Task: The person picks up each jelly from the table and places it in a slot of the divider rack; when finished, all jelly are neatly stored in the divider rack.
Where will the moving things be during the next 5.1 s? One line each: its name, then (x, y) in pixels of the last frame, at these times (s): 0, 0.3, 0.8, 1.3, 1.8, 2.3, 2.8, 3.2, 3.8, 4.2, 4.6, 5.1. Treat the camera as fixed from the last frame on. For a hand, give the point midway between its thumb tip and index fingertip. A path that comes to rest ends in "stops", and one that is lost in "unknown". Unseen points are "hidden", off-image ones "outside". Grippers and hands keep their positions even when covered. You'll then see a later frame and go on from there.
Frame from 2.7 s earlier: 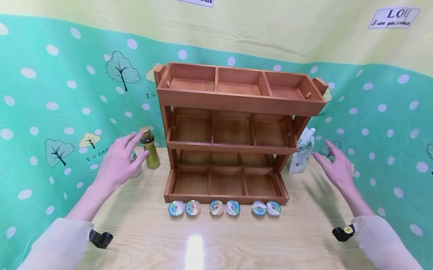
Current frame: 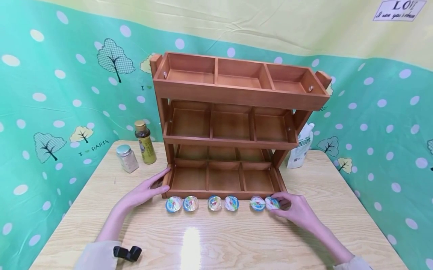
jelly cup with blue printed lid: (272, 203) (274, 204) (277, 199) (266, 184) (238, 171) (209, 167) (186, 172) (181, 177) (180, 180) stops
right hand: (269, 206) (270, 206) (274, 202) (262, 186) (234, 173) (203, 168) (181, 173) (175, 179) (174, 181) (178, 173) (194, 161) (234, 168)

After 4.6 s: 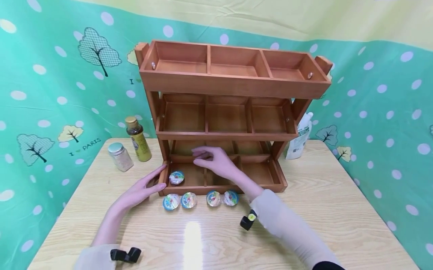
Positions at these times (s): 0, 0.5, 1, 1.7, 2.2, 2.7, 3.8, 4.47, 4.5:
jelly cup with blue printed lid: (257, 198) (257, 198) (257, 198) (257, 198) (257, 197) (257, 197) (246, 180) (213, 162) (212, 161)
right hand: (190, 158) (232, 163) (251, 178) (262, 194) (256, 199) (255, 199) (241, 183) (207, 163) (206, 163)

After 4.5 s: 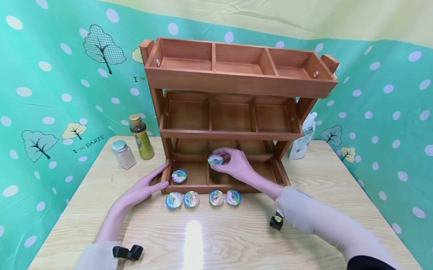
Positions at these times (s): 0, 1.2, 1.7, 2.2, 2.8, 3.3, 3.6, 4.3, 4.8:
jelly cup with blue printed lid: (215, 160) (195, 163) stops
right hand: (209, 161) (189, 164) (189, 167) (190, 168) (197, 161) (213, 163) (223, 172) (232, 191) (236, 198)

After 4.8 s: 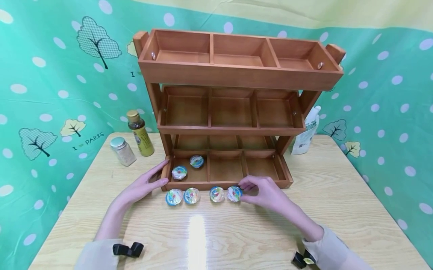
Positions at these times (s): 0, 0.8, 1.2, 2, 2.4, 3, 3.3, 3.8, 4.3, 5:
jelly cup with blue printed lid: (234, 194) (233, 196) (233, 196) (238, 183) (234, 167) (220, 160) (217, 160) stops
right hand: (237, 195) (228, 199) (228, 197) (233, 186) (228, 169) (215, 161) (212, 161) (212, 162) (212, 163) (218, 159)

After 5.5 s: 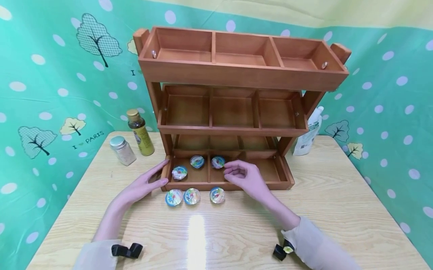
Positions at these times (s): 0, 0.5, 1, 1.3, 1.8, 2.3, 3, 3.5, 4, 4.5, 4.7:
yellow jelly cup with printed lid: (217, 195) (217, 195) (217, 195) (216, 196) (214, 198) (216, 194) (230, 165) (234, 161) (233, 166) (232, 170) (231, 171)
right hand: (222, 173) (219, 191) (216, 196) (212, 198) (209, 200) (212, 196) (225, 166) (231, 163) (229, 168) (227, 173) (227, 173)

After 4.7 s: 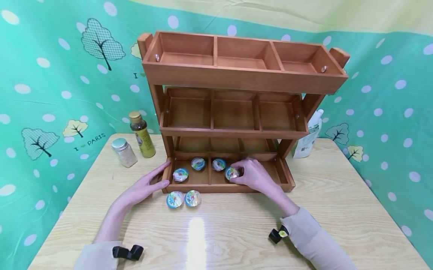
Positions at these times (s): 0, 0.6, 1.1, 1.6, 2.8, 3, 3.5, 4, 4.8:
yellow jelly cup with printed lid: (193, 199) (193, 199) (193, 199) (193, 199) (192, 199) (192, 200) (192, 202) (194, 204) (226, 178)
right hand: (228, 175) (229, 174) (228, 169) (221, 172) (189, 202) (186, 203) (185, 204) (186, 205) (220, 180)

